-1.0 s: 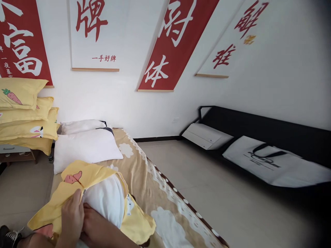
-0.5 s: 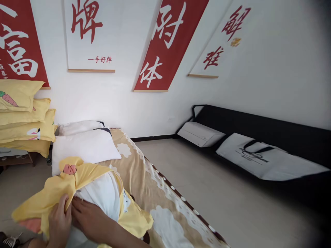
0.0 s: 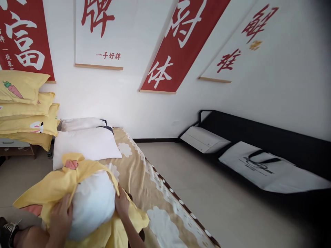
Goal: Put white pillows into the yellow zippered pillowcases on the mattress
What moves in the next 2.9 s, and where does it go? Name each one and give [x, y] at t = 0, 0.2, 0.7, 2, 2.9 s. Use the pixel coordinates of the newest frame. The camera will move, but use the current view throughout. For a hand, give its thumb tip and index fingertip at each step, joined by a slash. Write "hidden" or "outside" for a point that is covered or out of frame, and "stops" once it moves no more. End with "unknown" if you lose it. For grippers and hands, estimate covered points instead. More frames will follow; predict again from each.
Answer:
yellow bunny-print pillowcase: [70, 183] [61, 182] [54, 184] [131, 222] [105, 234]
white pillow: [92, 203] [84, 203] [85, 203] [103, 210] [99, 195]
left hand: [67, 202]/[69, 197] [56, 196]/[57, 192] [58, 188]/[57, 188] [67, 192]/[70, 188] [58, 176]/[61, 171]
right hand: [114, 188]/[114, 181] [111, 197]/[112, 186] [112, 203]/[112, 201] [150, 218]/[142, 207] [161, 204]/[151, 194]

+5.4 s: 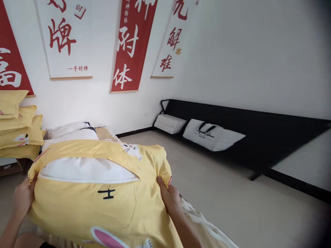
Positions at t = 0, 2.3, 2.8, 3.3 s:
yellow bunny-print pillowcase: [101, 200] [101, 198] [117, 165] [98, 159]
white pillow: [90, 172] [96, 178] [90, 173] [89, 177]
left hand: [35, 177]/[35, 180] [65, 182]/[64, 182] unknown
right hand: [156, 178]/[155, 188] [136, 189]/[135, 191] [133, 137]/[134, 143] [100, 135]/[96, 139]

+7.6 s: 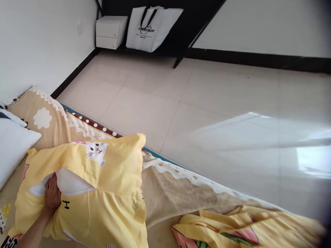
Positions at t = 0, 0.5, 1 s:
yellow bunny-print pillowcase: [88, 200] [84, 187] [79, 185]
white pillow: [70, 184] [69, 171] [72, 172]
left hand: [59, 187]/[58, 175] [64, 178]/[66, 169] [61, 182]/[65, 172]

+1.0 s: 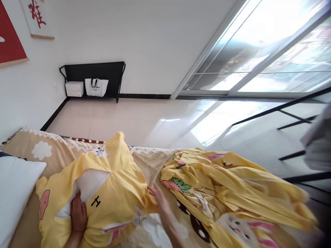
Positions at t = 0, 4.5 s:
yellow bunny-print pillowcase: [98, 196] [82, 215]
white pillow: [88, 187] [76, 191]
left hand: [81, 203]/[81, 191] [47, 174]/[49, 169]

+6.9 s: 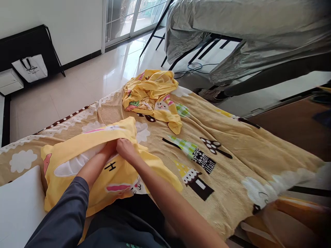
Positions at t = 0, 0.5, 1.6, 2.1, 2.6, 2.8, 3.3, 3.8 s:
yellow bunny-print pillowcase: [109, 166] [112, 162] hidden [120, 160] [117, 150] [119, 154] [119, 168] [91, 156]
white pillow: hidden [92, 146] hidden [93, 157] [89, 162] [92, 170] [87, 185] [75, 168]

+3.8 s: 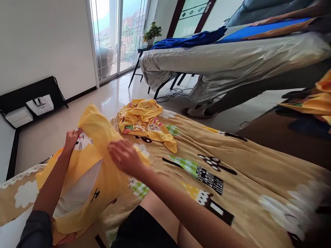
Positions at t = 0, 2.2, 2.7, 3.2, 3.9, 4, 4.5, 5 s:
yellow bunny-print pillowcase: [93, 179] [94, 166] [95, 166] [101, 177] [110, 168] [114, 175] [118, 162] [123, 191]
white pillow: [80, 192] hidden hidden [88, 167] [101, 171] [102, 172] [113, 175] [111, 187]
right hand: [108, 150]/[105, 149] [146, 169]/[146, 173] [143, 174]/[142, 180] [136, 165]/[138, 162] [160, 174]/[162, 184] [148, 193]/[150, 199] [153, 151]/[160, 146] [157, 177]/[161, 165]

